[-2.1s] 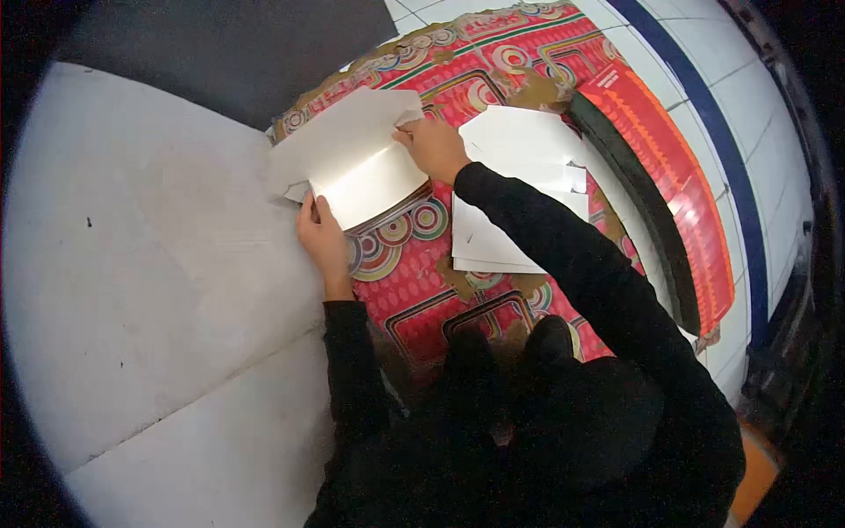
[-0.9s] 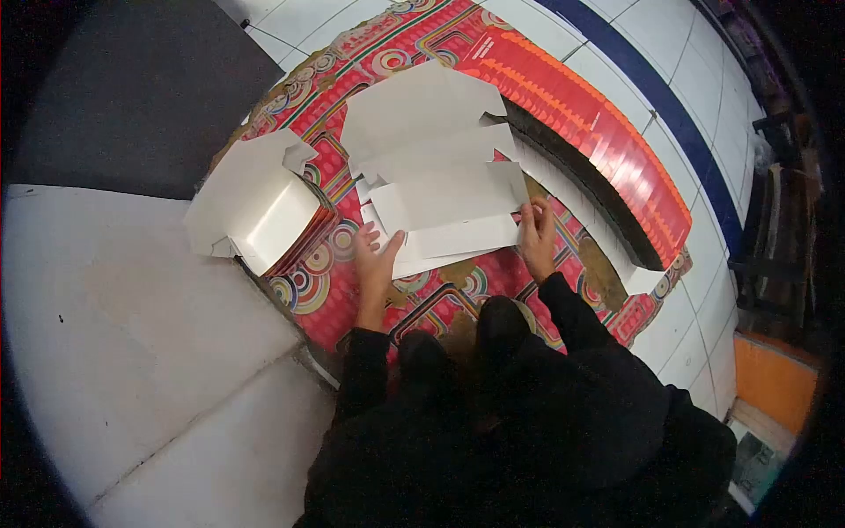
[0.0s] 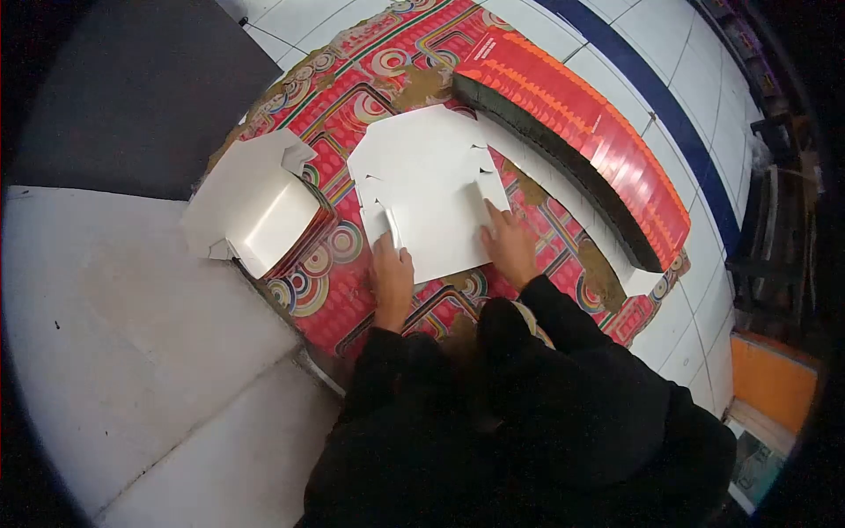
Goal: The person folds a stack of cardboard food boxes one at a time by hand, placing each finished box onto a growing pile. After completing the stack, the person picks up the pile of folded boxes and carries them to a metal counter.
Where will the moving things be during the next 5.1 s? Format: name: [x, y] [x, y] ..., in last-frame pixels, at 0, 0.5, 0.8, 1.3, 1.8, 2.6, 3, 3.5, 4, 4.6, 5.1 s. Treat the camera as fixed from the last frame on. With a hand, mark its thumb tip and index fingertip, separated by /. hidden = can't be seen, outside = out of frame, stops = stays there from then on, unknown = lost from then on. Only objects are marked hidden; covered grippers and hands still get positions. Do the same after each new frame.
white cardboard food box: [428, 194] [429, 191] [428, 191] [430, 189] [428, 188] [433, 182] [419, 178] [427, 169] [444, 184] [456, 189] [426, 190]
left hand: [403, 250]/[391, 236] [418, 237]/[408, 214] [468, 213]/[465, 216] [475, 223]/[475, 211] [417, 210]/[402, 189] [428, 222]/[418, 208] [430, 205]/[415, 202] [447, 213]/[433, 209] [387, 201]/[395, 207] [423, 227]/[423, 229] [391, 223]/[381, 218]
right hand: [484, 229]/[489, 201] [491, 248]/[482, 209] [501, 249]/[488, 207] [487, 234]/[488, 222] [486, 223]/[488, 210] [513, 215]/[513, 197] [461, 263]/[462, 240] [460, 246]/[469, 246] [447, 260]/[449, 243] [439, 247]/[438, 226] [456, 213]/[463, 190]

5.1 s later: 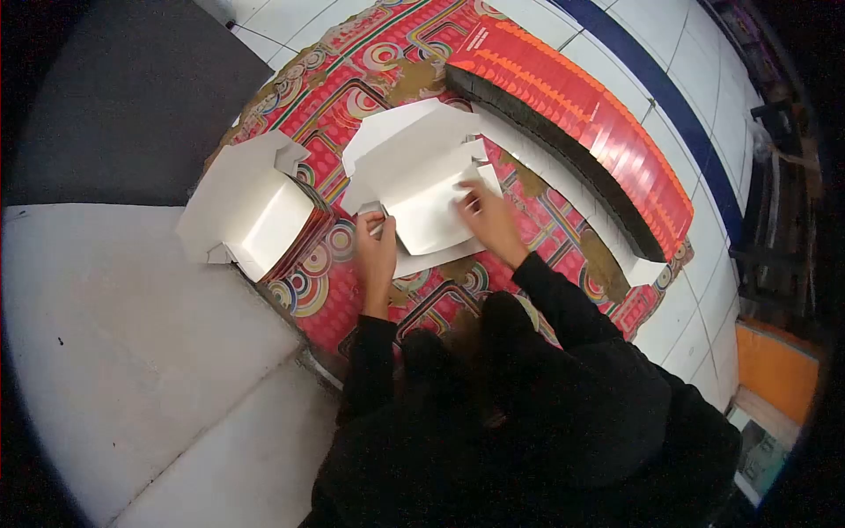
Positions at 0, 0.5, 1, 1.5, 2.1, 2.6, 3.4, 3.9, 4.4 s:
white cardboard food box: [422, 185] [411, 189] [407, 203] [406, 200] [416, 194] [392, 163] [239, 213] [248, 212] [248, 216]
left hand: [388, 220]/[378, 215] [459, 211]/[445, 205] [453, 205]/[455, 209] [386, 257]/[383, 242] [395, 252]/[394, 250] [375, 247]/[369, 234] [235, 259]/[227, 256] stops
right hand: [453, 207]/[459, 184] [470, 166]/[473, 165] [459, 195]/[468, 197] [467, 254]/[465, 231] [463, 244]/[471, 229] [451, 158]/[453, 155] [267, 183]/[285, 171] [275, 191]/[289, 187] [268, 182]/[275, 169]

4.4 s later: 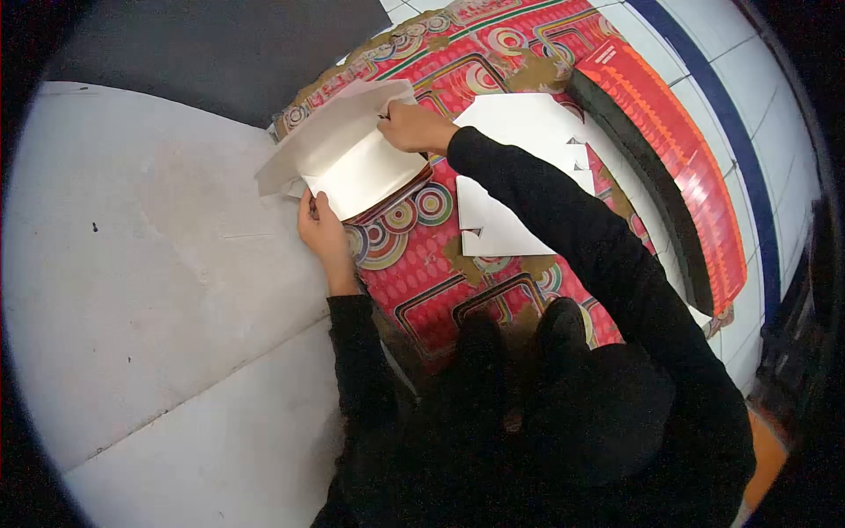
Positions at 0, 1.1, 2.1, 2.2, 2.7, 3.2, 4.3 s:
white cardboard food box: [523, 169] [529, 173] [542, 178] [544, 167] [549, 175] [557, 178] [533, 178]
left hand: [319, 192]/[311, 186] [442, 208]/[430, 203] [500, 220]/[460, 195] [500, 214]/[459, 192] [504, 219]/[498, 192] [537, 220]/[531, 198] [567, 228]/[568, 212]
right hand: [383, 124]/[389, 115] [576, 185]/[605, 168] [607, 206]/[612, 193] [611, 201]/[609, 191] [578, 231]/[593, 197] [564, 240]/[571, 208] [578, 225]/[584, 214]

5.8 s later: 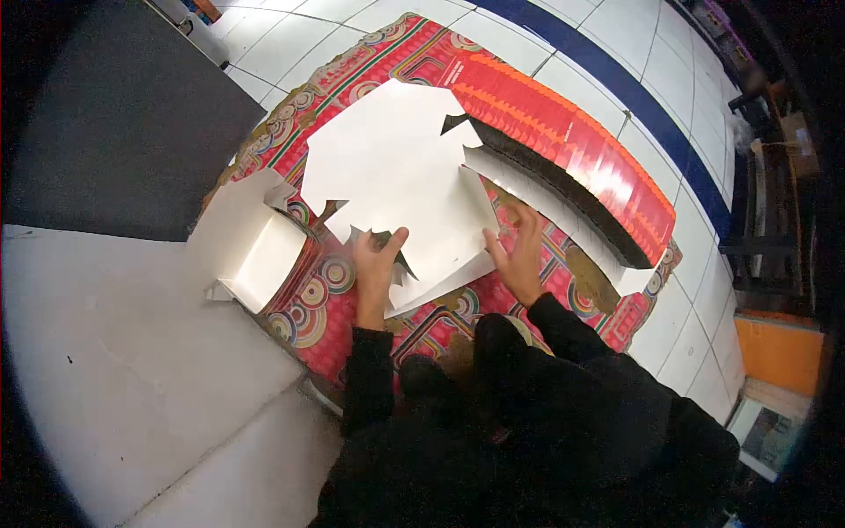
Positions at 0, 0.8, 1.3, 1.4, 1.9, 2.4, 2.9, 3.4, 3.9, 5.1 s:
white cardboard food box: [399, 191] [402, 186] [409, 192] [403, 195] [414, 188] [409, 191] [418, 201] [434, 210] [430, 211] [419, 226]
left hand: [406, 234]/[392, 228] [409, 210]/[407, 217] [411, 223]/[413, 224] [416, 223]/[414, 225] [426, 231]/[416, 221] [421, 229]/[415, 228] [376, 238]/[387, 235] [399, 238]/[400, 244] [394, 241]/[394, 244] [415, 240]/[400, 246]
right hand: [489, 234]/[505, 204] [442, 289]/[441, 272] [447, 272]/[459, 263] [447, 272]/[458, 263] [446, 270]/[460, 263] [452, 254]/[464, 249] [439, 270]/[449, 262] [425, 271]/[423, 253] [421, 266]/[417, 250] [471, 195]/[479, 193]

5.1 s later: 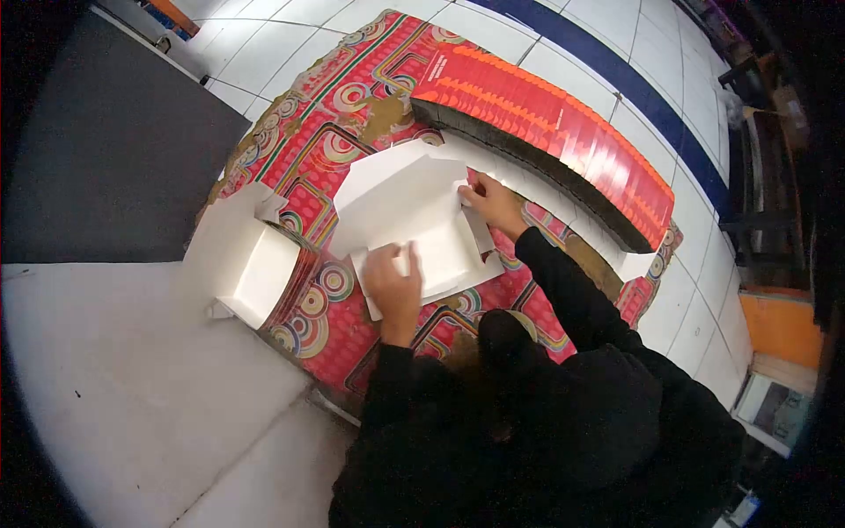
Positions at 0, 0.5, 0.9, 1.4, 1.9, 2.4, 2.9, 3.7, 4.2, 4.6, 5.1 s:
white cardboard food box: [413, 227] [403, 247] [403, 250] [399, 243] [407, 244] [264, 223] [226, 256] [242, 263] [248, 265] [246, 265] [244, 258]
left hand: [410, 244]/[395, 250] [445, 239]/[450, 242] [444, 235]/[448, 237] [396, 321]/[388, 306] [385, 310]/[385, 302] [283, 316]/[252, 300] [217, 313]/[227, 306] [223, 309]/[223, 304] [220, 310]/[222, 304] [224, 310]/[224, 305] [278, 307]/[273, 307]
right hand: [464, 191]/[472, 189] [455, 227]/[461, 231] [452, 240]/[459, 239] [461, 285]/[462, 267] [446, 287]/[451, 245] [314, 186]/[306, 176] [240, 215]/[234, 207] [240, 234]/[250, 218] [248, 225]/[259, 221] [251, 224]/[264, 223] [385, 200]/[399, 187]

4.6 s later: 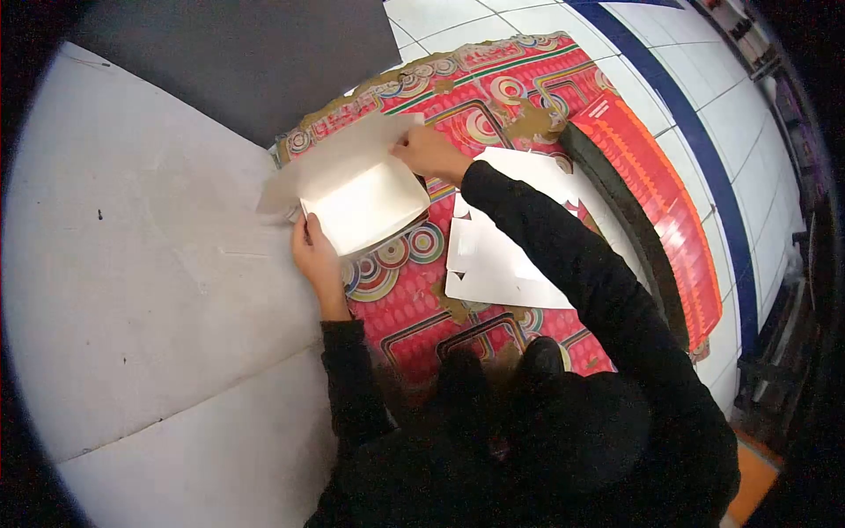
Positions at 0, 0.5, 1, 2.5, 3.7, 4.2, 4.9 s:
white cardboard food box: [516, 231] [516, 231] [525, 230] [519, 239] [517, 230] [517, 236] [545, 209]
left hand: [311, 215]/[309, 211] [387, 239]/[374, 236] [476, 261]/[461, 253] [485, 275]/[475, 248] [543, 262]/[547, 264] [527, 262]/[525, 243] [521, 261]/[517, 229]
right hand: [390, 149]/[398, 155] [521, 196]/[535, 191] [573, 265]/[579, 266] [558, 274]/[575, 244] [559, 290]/[559, 282] [559, 273]/[566, 266] [587, 275]/[591, 263]

